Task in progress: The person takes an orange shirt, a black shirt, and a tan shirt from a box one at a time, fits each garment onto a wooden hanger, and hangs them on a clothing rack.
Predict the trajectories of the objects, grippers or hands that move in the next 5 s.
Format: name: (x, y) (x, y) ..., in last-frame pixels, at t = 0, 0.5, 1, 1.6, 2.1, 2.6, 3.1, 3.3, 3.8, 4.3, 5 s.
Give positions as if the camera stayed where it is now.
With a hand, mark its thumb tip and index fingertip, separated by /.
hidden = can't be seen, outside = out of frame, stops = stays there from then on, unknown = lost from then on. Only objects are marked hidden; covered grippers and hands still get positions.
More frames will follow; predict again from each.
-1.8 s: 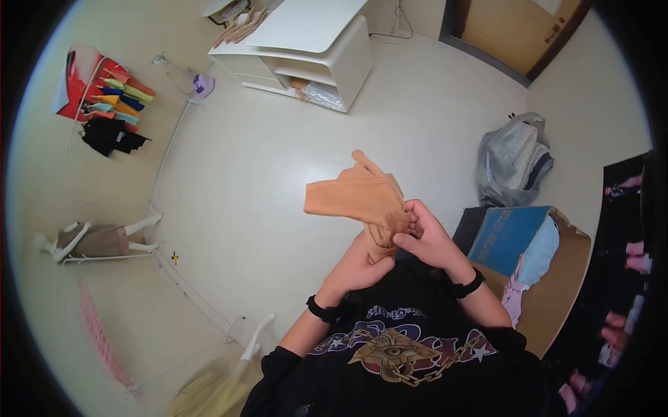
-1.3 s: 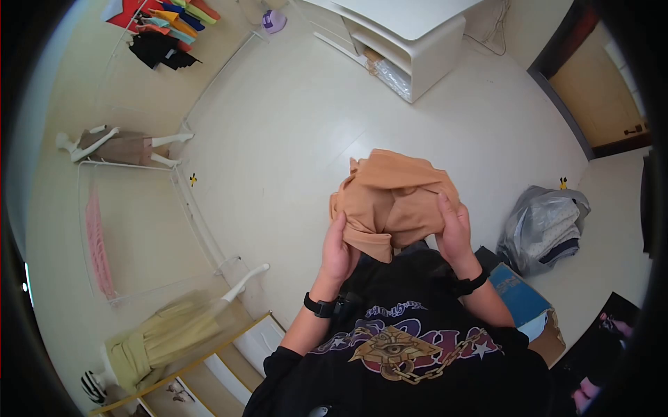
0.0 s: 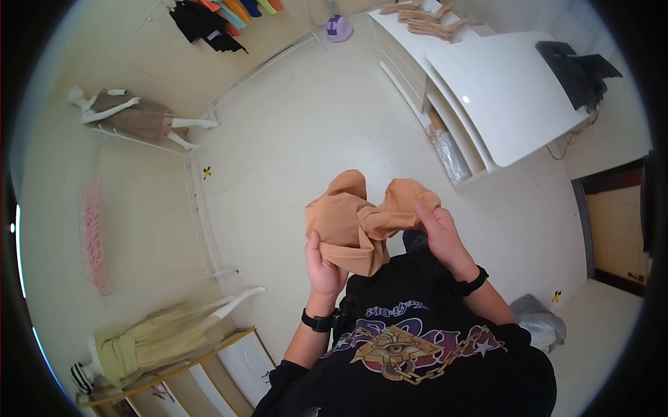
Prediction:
tan shirt: (360, 221) (352, 140) (329, 35) (290, 27) outside outside outside outside outside outside outside
wooden hanger: (438, 31) (438, 31) (438, 31) (438, 31) (438, 31) (438, 31) (438, 31) (438, 31) (438, 31) (449, 30) outside
left hand: (311, 231)/(334, 210) (278, 148)/(289, 122) (275, 43)/(294, 24) (244, 31)/(255, 17) (322, 27)/(301, 27) (346, 13)/(349, 5) outside outside outside outside outside
right hand: (419, 201)/(402, 213) (448, 161)/(443, 162) (409, 113)/(412, 98) (347, 37)/(342, 34) outside outside outside outside (424, 17)/(424, 29) (439, 26)/(433, 33) outside

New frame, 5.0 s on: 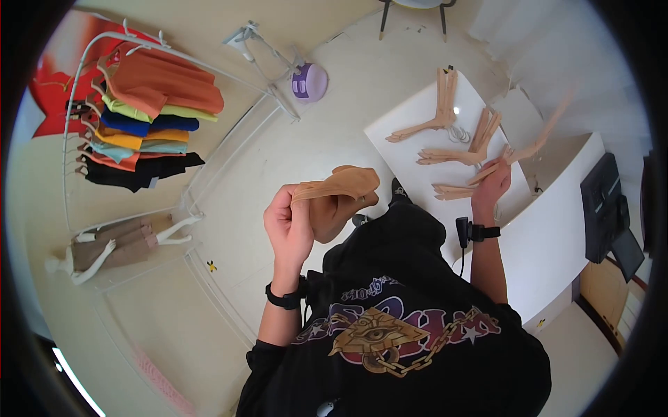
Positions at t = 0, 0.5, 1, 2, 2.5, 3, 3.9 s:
tan shirt: (336, 200) (306, 249) (307, 248) (292, 265) (296, 243) (257, 211) (226, 232)
wooden hanger: (521, 153) (391, 148) (344, 229) (326, 255) (305, 223) (263, 191) (216, 222)
left hand: (300, 190)/(312, 193) (284, 226)/(293, 228) (270, 247)/(281, 248) (264, 282)/(274, 278) (241, 260)/(241, 252) (228, 239)/(226, 239) (213, 256)/(215, 258)
right hand: (502, 160)/(492, 164) (327, 203)/(323, 199) (331, 217)/(329, 212) (317, 234)/(310, 226) (357, 192)/(352, 187) (309, 167)/(301, 163) (236, 207)/(232, 202)

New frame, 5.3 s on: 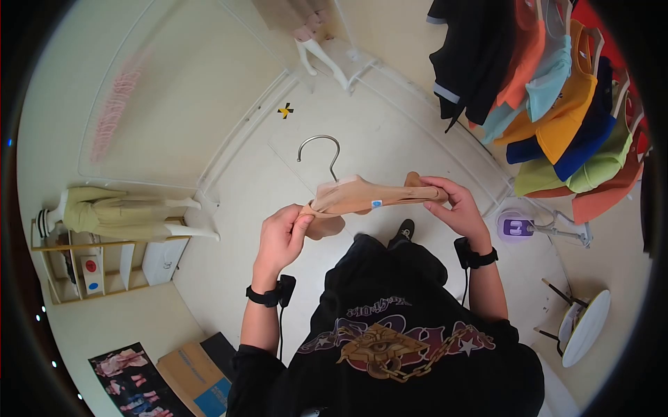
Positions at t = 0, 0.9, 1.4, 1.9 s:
tan shirt: (360, 201) (382, 54) (369, 2) outside
wooden hanger: (350, 187) (375, 42) outside outside
left hand: (310, 213)/(301, 223) (338, 44)/(338, 46) outside/(332, 0) outside
right hand: (427, 205)/(422, 181) (444, 79)/(445, 72) (408, 13)/(410, 8) (452, 10)/(461, 13)

